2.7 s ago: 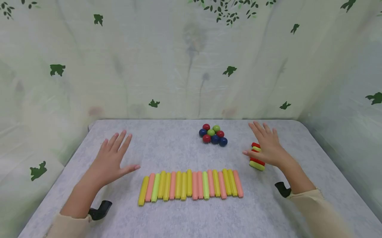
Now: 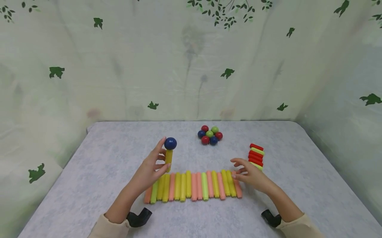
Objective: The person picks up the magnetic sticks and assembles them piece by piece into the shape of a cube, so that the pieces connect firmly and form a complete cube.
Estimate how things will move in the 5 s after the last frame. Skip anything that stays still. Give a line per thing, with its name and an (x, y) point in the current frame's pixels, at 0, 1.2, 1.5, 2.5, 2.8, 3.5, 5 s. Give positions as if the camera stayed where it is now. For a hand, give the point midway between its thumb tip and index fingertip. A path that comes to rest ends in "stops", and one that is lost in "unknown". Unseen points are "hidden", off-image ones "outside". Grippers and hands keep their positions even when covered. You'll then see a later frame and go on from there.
long yellow magnetic stick: (169, 160) (173, 163) (175, 164) (167, 168) (164, 166) stops
dark blue magnetic ball: (171, 143) (173, 145) (174, 147) (161, 147) (158, 147) stops
long pink magnetic stick: (237, 184) (196, 144) (194, 145) (183, 141) (180, 140) (176, 138) (175, 139)
red magnetic ball: (205, 140) (205, 140) (205, 140) (205, 140) (205, 141) (195, 131) (193, 132)
long yellow magnetic stick: (231, 183) (231, 183) (231, 183) (231, 183) (231, 183) (231, 183) (223, 159)
left hand: (163, 153) (166, 155) (168, 156) (165, 145) (162, 144) stops
right hand: (225, 168) (190, 145) (188, 146) (198, 134) (197, 142) (191, 130) (214, 157)

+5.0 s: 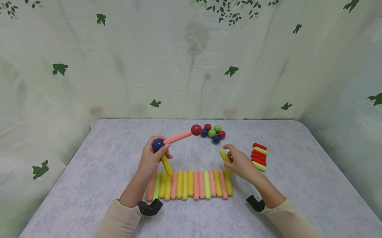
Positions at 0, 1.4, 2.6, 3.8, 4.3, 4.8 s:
long yellow magnetic stick: (167, 164) (191, 157) (190, 161) stops
dark blue magnetic ball: (158, 145) (175, 158) (173, 162) stops
long pink magnetic stick: (178, 138) (175, 142) (173, 146) (173, 144) (173, 147) (174, 151)
red magnetic ball: (196, 130) (175, 126) (173, 136) (173, 136) (173, 136) hidden
long yellow magnetic stick: (226, 158) (191, 127) (187, 138) stops
dark blue magnetic ball: (216, 139) hidden (215, 140) (206, 156) stops
left hand: (162, 141) (170, 151) (169, 152) (179, 161) (178, 152) (176, 137)
right hand: (217, 156) (182, 127) (207, 139) (201, 154) (214, 134) (211, 137)

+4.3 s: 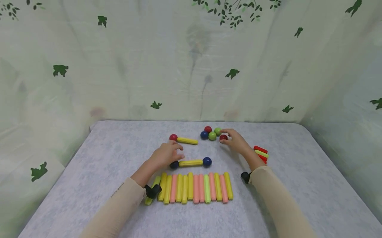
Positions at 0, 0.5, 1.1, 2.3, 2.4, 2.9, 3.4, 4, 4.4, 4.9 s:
red magnetic ball: (223, 138) (220, 140) (204, 135) (200, 134) (200, 134) (200, 134) (200, 134) (203, 137) (207, 138) (207, 138)
long yellow magnetic stick: (229, 186) (229, 186) (229, 186) (234, 185) (234, 179) (209, 144) (203, 146) (206, 149) stops
left hand: (178, 154) (177, 140) (176, 137) (174, 137) (174, 137) (174, 137) (174, 137) (171, 140) (174, 141) (147, 152)
right hand: (215, 136) (212, 139) (199, 134) (221, 179) (220, 172) (203, 136) (196, 137) (199, 140) (203, 139) (239, 154)

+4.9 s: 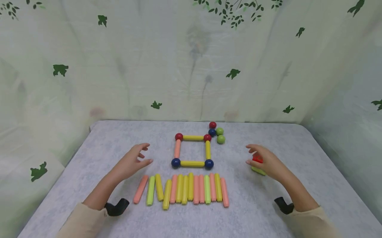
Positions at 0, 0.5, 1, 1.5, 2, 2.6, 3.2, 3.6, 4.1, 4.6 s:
long pink magnetic stick: (141, 189) (141, 189) (141, 184) (144, 165) (161, 152) (191, 142) (190, 142) (189, 141) (190, 144) (190, 146)
short light green magnetic stick: (258, 171) (259, 170) (257, 172) (230, 155) (206, 154) (202, 155) stops
left hand: (147, 152) (139, 183) (139, 181) (138, 159) (153, 145) (183, 136) (180, 133) (177, 136) (177, 141) (176, 142)
right hand: (239, 154) (249, 172) (249, 173) (223, 155) (199, 153) (194, 155) (187, 144) (187, 144) (186, 145) (186, 148)

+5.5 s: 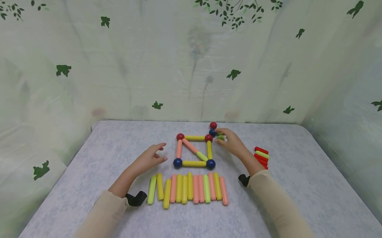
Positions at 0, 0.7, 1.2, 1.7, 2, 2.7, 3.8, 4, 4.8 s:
long light green magnetic stick: (152, 190) (150, 194) (152, 174) (173, 148) (177, 150) stops
light green magnetic ball: (221, 139) (221, 143) (222, 141) (214, 134) (206, 135) (177, 139) stops
long pink magnetic stick: (224, 190) (224, 190) (224, 190) (224, 190) (224, 190) (224, 190) (225, 191) (230, 190) (194, 141)
left hand: (161, 151) (151, 186) (151, 167) (168, 145) (173, 146) (170, 143) stops
right hand: (209, 136) (213, 143) (215, 139) (208, 132) (200, 133) (172, 138) (214, 180) (218, 183) (189, 143)

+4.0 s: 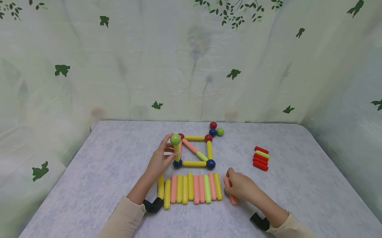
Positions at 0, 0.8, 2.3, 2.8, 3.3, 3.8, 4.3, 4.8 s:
long pink magnetic stick: (230, 190) (195, 142) stops
light green magnetic ball: (220, 132) (220, 132) (220, 132) (220, 133) (221, 133) (214, 138) stops
left hand: (170, 144) (170, 144) (181, 140) stops
right hand: (218, 183) (189, 144) (212, 125) (213, 133) (213, 131) (208, 137) (212, 165) (210, 181)

